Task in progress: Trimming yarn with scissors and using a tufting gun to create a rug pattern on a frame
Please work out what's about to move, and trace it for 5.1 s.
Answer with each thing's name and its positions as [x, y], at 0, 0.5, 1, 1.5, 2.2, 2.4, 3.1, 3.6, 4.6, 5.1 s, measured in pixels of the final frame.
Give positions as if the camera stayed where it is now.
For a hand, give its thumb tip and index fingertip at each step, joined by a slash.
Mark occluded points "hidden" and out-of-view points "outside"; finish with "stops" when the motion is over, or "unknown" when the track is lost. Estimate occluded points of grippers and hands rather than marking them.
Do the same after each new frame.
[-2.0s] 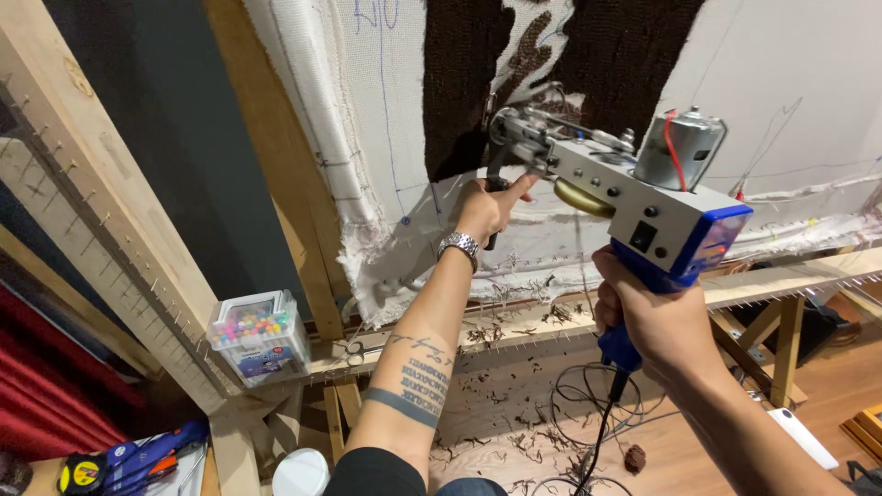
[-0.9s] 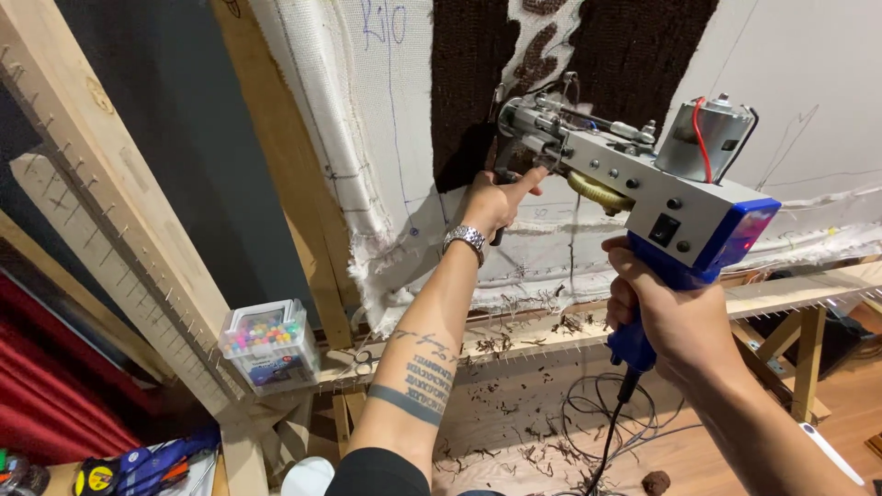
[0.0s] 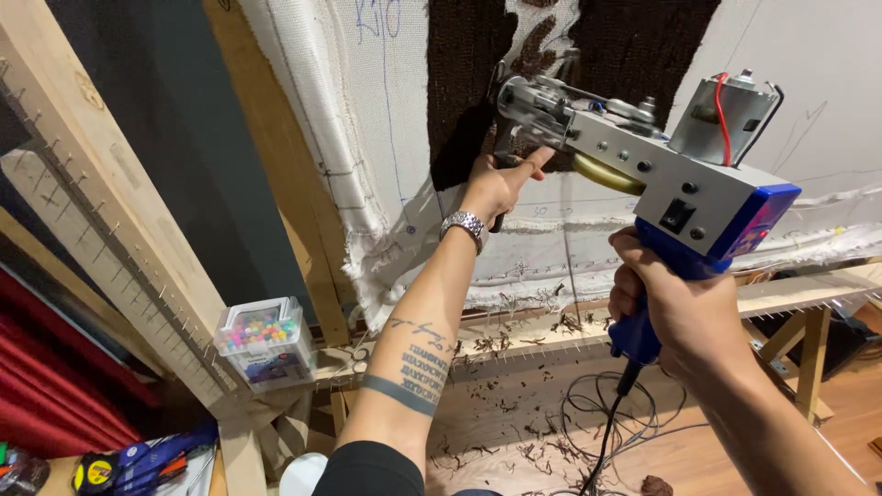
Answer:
blue and silver tufting gun: [664, 176] [777, 185] outside outside [830, 230] [796, 227] [746, 226] [677, 217] [644, 209] [647, 205]
left hand: [550, 151]/[539, 180] [604, 191]/[620, 176] [663, 180]/[674, 183] [700, 155]/[690, 166] [631, 248]/[626, 249] [621, 227]/[626, 223] [613, 222]/[610, 228] [580, 203]/[577, 204] [547, 185]/[550, 191] [544, 184]/[548, 190]
right hand: [623, 246]/[622, 251] [738, 274]/[721, 252] [858, 295]/[814, 260] outside/[840, 262] [802, 324]/[763, 293] [770, 317]/[737, 289] [723, 307]/[706, 286] [661, 293]/[654, 277] [609, 269]/[608, 271] [613, 268]/[606, 270]

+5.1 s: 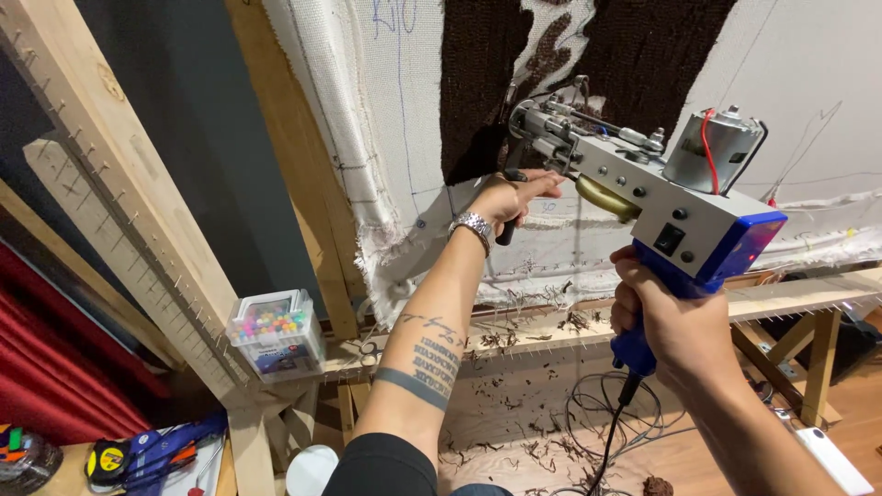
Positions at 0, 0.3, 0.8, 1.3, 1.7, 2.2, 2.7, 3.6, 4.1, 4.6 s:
blue and silver tufting gun: [656, 203] [659, 201] [667, 188] [673, 177] [725, 182] [874, 205] [881, 219] [747, 221] [705, 209] [658, 217]
left hand: [553, 182]/[557, 188] [559, 173]/[558, 175] [562, 163]/[564, 162] [569, 149]/[565, 151] [592, 164]/[594, 156] [663, 185]/[673, 189] [658, 211]/[661, 216] [604, 245]/[591, 251] [600, 209]/[596, 211] [575, 194]/[564, 192]
right hand: [623, 262]/[615, 264] [625, 259]/[616, 259] [631, 251]/[621, 249] [640, 242]/[632, 238] [687, 254]/[668, 232] [820, 288]/[787, 255] [832, 309]/[797, 273] [726, 295]/[708, 276] [684, 284]/[674, 271] [627, 283]/[623, 279]

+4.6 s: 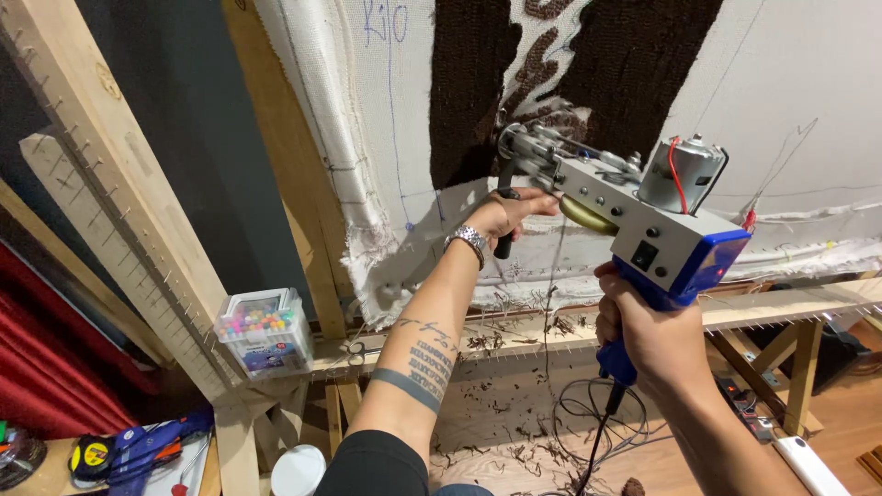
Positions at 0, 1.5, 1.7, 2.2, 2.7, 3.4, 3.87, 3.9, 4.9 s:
blue and silver tufting gun: [634, 223] [644, 205] [646, 209] [644, 228] [636, 205] [654, 192] [772, 198] [780, 198] outside
left hand: [559, 200]/[549, 198] [552, 175]/[545, 174] [553, 177]/[546, 175] [556, 184]/[557, 181] [552, 168]/[552, 167] [559, 159]/[557, 158] [612, 200]/[627, 188] [616, 197]/[628, 191] [681, 147]/[675, 164]
right hand: [600, 285]/[596, 281] [607, 260]/[593, 250] [610, 266]/[596, 252] [630, 283]/[615, 272] [621, 254]/[617, 262] [636, 249]/[628, 241] [736, 270]/[712, 251] [741, 271]/[717, 252] [816, 294]/[785, 263]

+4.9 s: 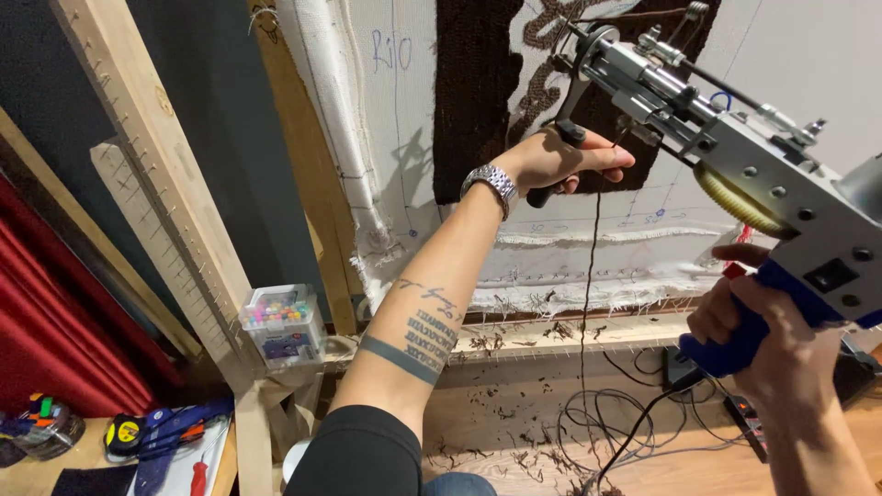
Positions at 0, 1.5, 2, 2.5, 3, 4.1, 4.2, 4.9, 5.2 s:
blue and silver tufting gun: [792, 214] [748, 318] [740, 326] [733, 343] [722, 347] [723, 360] [725, 360] [737, 287] [731, 287]
left hand: [628, 156]/[631, 172] [512, 179]/[496, 162] [515, 171]/[505, 158] [496, 149]/[497, 150] [513, 161]/[512, 154] [519, 247]/[524, 207] [525, 278]/[533, 248] [592, 268]/[600, 263] [589, 296]/[589, 298]
right hand: [736, 280]/[716, 256] [723, 365]/[703, 346] [716, 376]/[699, 354] [710, 388]/[703, 381] [703, 393]/[701, 394] [706, 407]/[689, 394] [708, 408]/[697, 403] [719, 348]/[698, 332] [715, 352]/[692, 331]

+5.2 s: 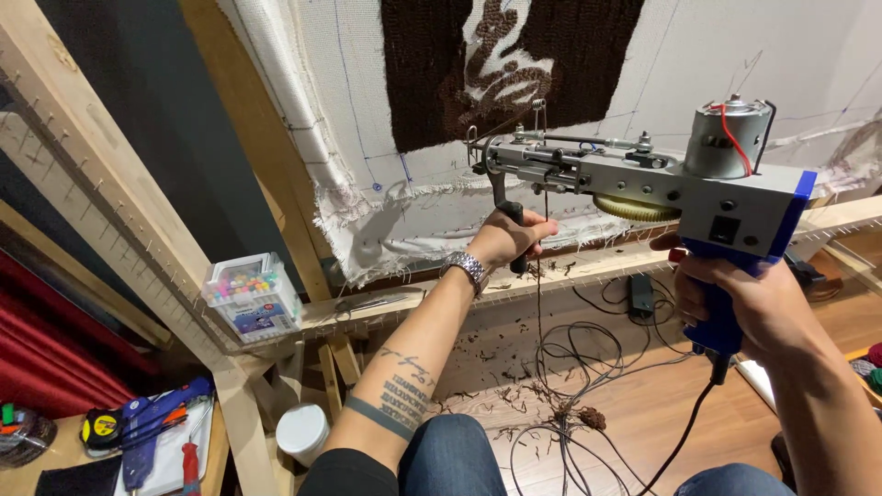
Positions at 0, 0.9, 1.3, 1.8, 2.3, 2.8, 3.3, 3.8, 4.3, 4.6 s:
blue and silver tufting gun: [693, 200] [651, 158] [646, 157] [591, 157] [571, 148] [563, 161] [570, 150] [566, 147] [569, 149] [607, 160]
left hand: [558, 227]/[558, 230] [544, 152]/[537, 151] [542, 152]/[535, 152] [522, 146]/[512, 147] [508, 145]/[500, 140] [503, 147]/[497, 142] [502, 137]/[496, 135] [499, 130]/[496, 126] [494, 136]/[492, 125] [511, 148]/[523, 141]
right hand: [681, 262]/[658, 246] [624, 218]/[617, 213] [619, 217]/[614, 214] [565, 216]/[560, 212] [533, 208]/[532, 208] [528, 215]/[521, 204] [522, 202]/[521, 198] [521, 201]/[516, 192] [529, 205]/[523, 196] [574, 216]/[565, 198]

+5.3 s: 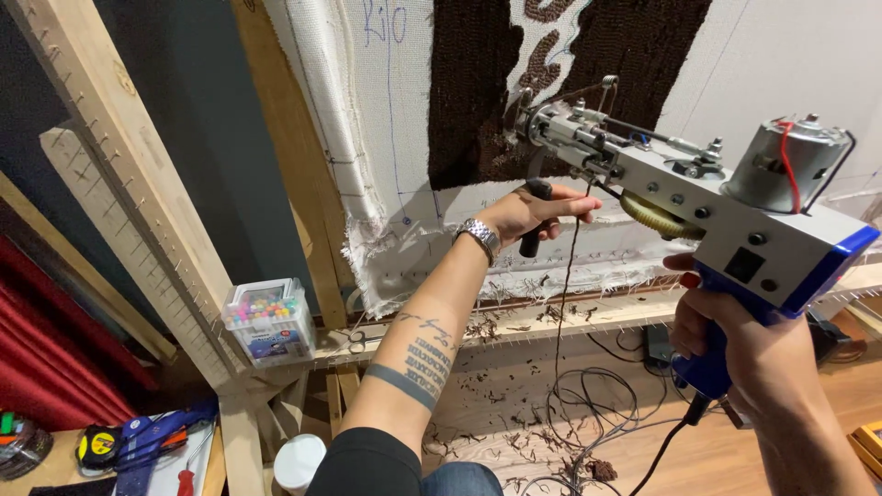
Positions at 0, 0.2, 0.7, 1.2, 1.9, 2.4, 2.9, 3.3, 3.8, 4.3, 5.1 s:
blue and silver tufting gun: [717, 223] [723, 222] [676, 204] [638, 191] [607, 197] [608, 191] [613, 179] [621, 167] [638, 160] [743, 184] [772, 244]
left hand: [592, 205]/[598, 212] [595, 214]/[595, 222] [567, 224]/[562, 226] [558, 192]/[557, 194] [523, 184]/[520, 177] [530, 178]/[527, 171] [535, 159]/[536, 158] [541, 146]/[540, 140] [548, 140]/[548, 134] [594, 173]/[612, 168] [604, 225]/[612, 233]
right hand: [683, 293]/[665, 266] [687, 292]/[670, 266] [647, 272]/[637, 250] [611, 256]/[602, 240] [560, 256]/[555, 244] [570, 252]/[564, 243] [579, 236]/[571, 232] [589, 227]/[579, 220] [606, 221]/[592, 205] [704, 260]/[677, 229] [747, 302]/[711, 280]

